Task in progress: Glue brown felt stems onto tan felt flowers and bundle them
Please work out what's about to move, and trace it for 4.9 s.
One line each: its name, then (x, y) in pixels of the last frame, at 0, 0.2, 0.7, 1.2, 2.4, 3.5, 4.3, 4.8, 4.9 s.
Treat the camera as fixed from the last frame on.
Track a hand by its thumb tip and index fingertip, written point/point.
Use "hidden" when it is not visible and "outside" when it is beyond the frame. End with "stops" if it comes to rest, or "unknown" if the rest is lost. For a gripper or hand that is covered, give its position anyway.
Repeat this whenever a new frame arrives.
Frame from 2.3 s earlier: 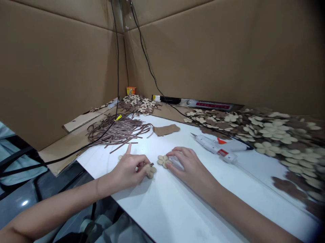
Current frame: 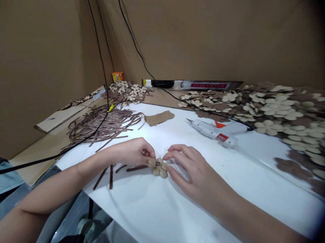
folded brown felt stem: (138, 168) (140, 169) (140, 170) (145, 172) (143, 171) (146, 173) (149, 181) (147, 173) (147, 174)
left hand: (155, 165)/(153, 168) (158, 166)/(156, 170) (158, 167)/(156, 172) (162, 166)/(148, 171) (159, 165)/(152, 169) (165, 165)/(154, 170) (160, 167)/(153, 173) stops
right hand: (170, 165)/(163, 161) (166, 162)/(164, 167) (163, 162)/(164, 174) (163, 161)/(164, 174) (165, 160)/(164, 171) (166, 158)/(167, 166) (167, 160)/(167, 168) (170, 162)/(170, 172) (171, 162)/(170, 172)

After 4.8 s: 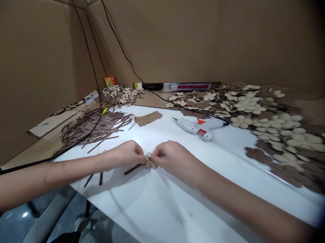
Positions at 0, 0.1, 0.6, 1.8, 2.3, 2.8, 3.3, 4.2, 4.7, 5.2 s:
folded brown felt stem: (135, 168) (135, 169) (136, 174) (136, 175) (134, 174) (135, 174) (136, 174) (129, 164) (127, 166) (134, 164)
left hand: (145, 160)/(142, 165) (145, 160)/(142, 166) (147, 163)/(143, 169) (147, 163)/(144, 170) (147, 164)/(144, 170) (147, 166)/(143, 172) (135, 152)/(129, 158) (151, 196)/(162, 174) (150, 204)/(160, 184) (136, 188)/(148, 171)
right hand: (155, 156)/(155, 165) (156, 157)/(155, 165) (157, 161)/(156, 166) (166, 165)/(151, 162) (165, 164)/(152, 164) (162, 165)/(153, 168) (162, 164)/(153, 169) (172, 163)/(149, 164) (168, 162)/(151, 166) (168, 164)/(152, 170)

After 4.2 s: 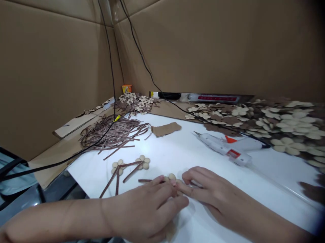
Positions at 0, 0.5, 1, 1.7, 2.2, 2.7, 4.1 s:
tan felt flower: (172, 182) (171, 187) (171, 186) (170, 186) (159, 194) (150, 215) (148, 220)
folded brown felt stem: (146, 181) (144, 182) (153, 182) (155, 182) (142, 189) (131, 208) (129, 214)
tan felt flower with brown stems: (143, 162) (143, 162) (143, 162) (143, 162) (141, 162) (152, 174) (157, 183)
left hand: (174, 228)/(187, 201) (173, 238)/(184, 214) (155, 212)/(170, 194) (154, 214)/(168, 191) (145, 221)/(160, 199) outside/(151, 231) outside/(148, 227)
right hand: (198, 188)/(170, 185) (195, 187)/(174, 189) (195, 190)/(175, 193) (173, 166)/(152, 166) (159, 161)/(142, 163) (169, 176)/(151, 175) (185, 190)/(158, 187)

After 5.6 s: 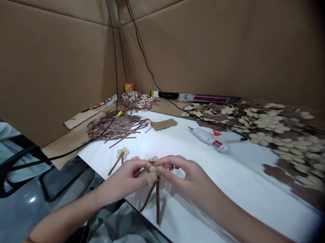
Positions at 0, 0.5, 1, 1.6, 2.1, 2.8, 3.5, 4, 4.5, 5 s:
tan felt flower: (155, 175) (152, 167) (144, 147) (161, 138) (158, 137) (165, 147) (167, 146) (166, 146) (164, 148) (164, 150)
folded brown felt stem: (155, 198) (153, 190) (143, 165) (161, 153) (158, 152) (161, 162) (159, 158) (158, 156) (155, 160) (156, 161)
tan felt flower with brown stems: (153, 160) (153, 162) (154, 164) (165, 155) (172, 145) (170, 145) (170, 145) (170, 145) (168, 147) (168, 150)
left hand: (155, 174)/(155, 178) (153, 167)/(148, 168) (147, 144)/(142, 149) (163, 134)/(158, 142) (161, 133)/(160, 141) (166, 145)/(167, 149) (167, 148)/(172, 148) (168, 147)/(167, 147) (167, 152)/(166, 149) (166, 155)/(166, 153)
right hand: (158, 167)/(154, 167) (165, 160)/(156, 162) (159, 162)/(159, 159) (167, 149)/(167, 152) (173, 139)/(171, 140) (170, 145)/(167, 140) (168, 146)/(172, 149) (166, 148)/(169, 144) (166, 151)/(168, 144) (165, 151)/(167, 144)

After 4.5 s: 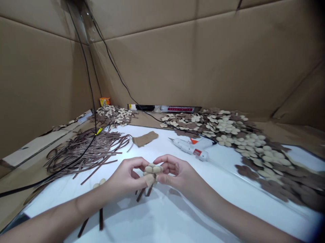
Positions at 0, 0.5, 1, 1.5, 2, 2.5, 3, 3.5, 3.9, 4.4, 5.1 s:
tan felt flower: (151, 172) (152, 175) (151, 171) (141, 163) (139, 160) (141, 159) (139, 157) (139, 158) (140, 160) (142, 156) (134, 147)
folded brown felt stem: (143, 192) (144, 194) (144, 189) (136, 184) (136, 185) (137, 183) (135, 181) (134, 181) (135, 184) (139, 179) (132, 172)
tan felt flower with brown stems: (155, 170) (156, 173) (155, 169) (145, 162) (143, 159) (144, 158) (142, 156) (142, 156) (143, 159) (144, 155) (136, 146)
handful of plain tan felt flowers: hidden hidden hidden hidden hidden hidden hidden (273, 130) (196, 143) (162, 175) (168, 171)
left hand: (155, 177)/(153, 173) (155, 181)/(154, 177) (153, 176)/(153, 173) (146, 170)/(147, 164) (141, 161)/(147, 160) (142, 159)/(144, 159) (140, 159)/(140, 156) (140, 160)/(139, 155) (140, 160)/(141, 159) (143, 158)/(144, 157) (133, 151)/(135, 150)
right hand: (154, 177)/(154, 165) (153, 178)/(154, 166) (157, 162)/(155, 163) (160, 161)/(157, 165) (232, 133)/(238, 129) (226, 137)/(232, 132) (234, 132)/(237, 129) (275, 126)/(279, 119) (196, 144)/(188, 132) (156, 168)/(155, 160) (183, 151)/(182, 150)

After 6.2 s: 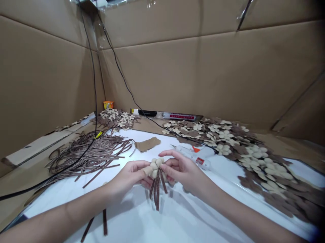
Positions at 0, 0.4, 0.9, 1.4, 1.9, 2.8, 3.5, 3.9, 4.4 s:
tan felt flower: (156, 167) (154, 166) (154, 169) (153, 166) (151, 166) (146, 166) (146, 165) (146, 165) (149, 169)
folded brown felt stem: (155, 187) (151, 186) (151, 188) (148, 183) (148, 185) (142, 186) (141, 189) (141, 189) (145, 191)
left hand: (156, 166)/(159, 172) (156, 166)/(157, 172) (157, 168)/(158, 173) (153, 163)/(154, 170) (156, 168)/(154, 168) (152, 168)/(148, 167) (157, 170)/(148, 168) (158, 170)/(147, 169) (158, 171)/(153, 175)
right hand: (159, 163)/(159, 158) (159, 162)/(159, 159) (158, 166)/(155, 161) (160, 163)/(157, 157) (157, 176)/(156, 162) (153, 184)/(150, 175) (153, 182)/(149, 177) (159, 171)/(158, 169) (158, 168)/(155, 164)

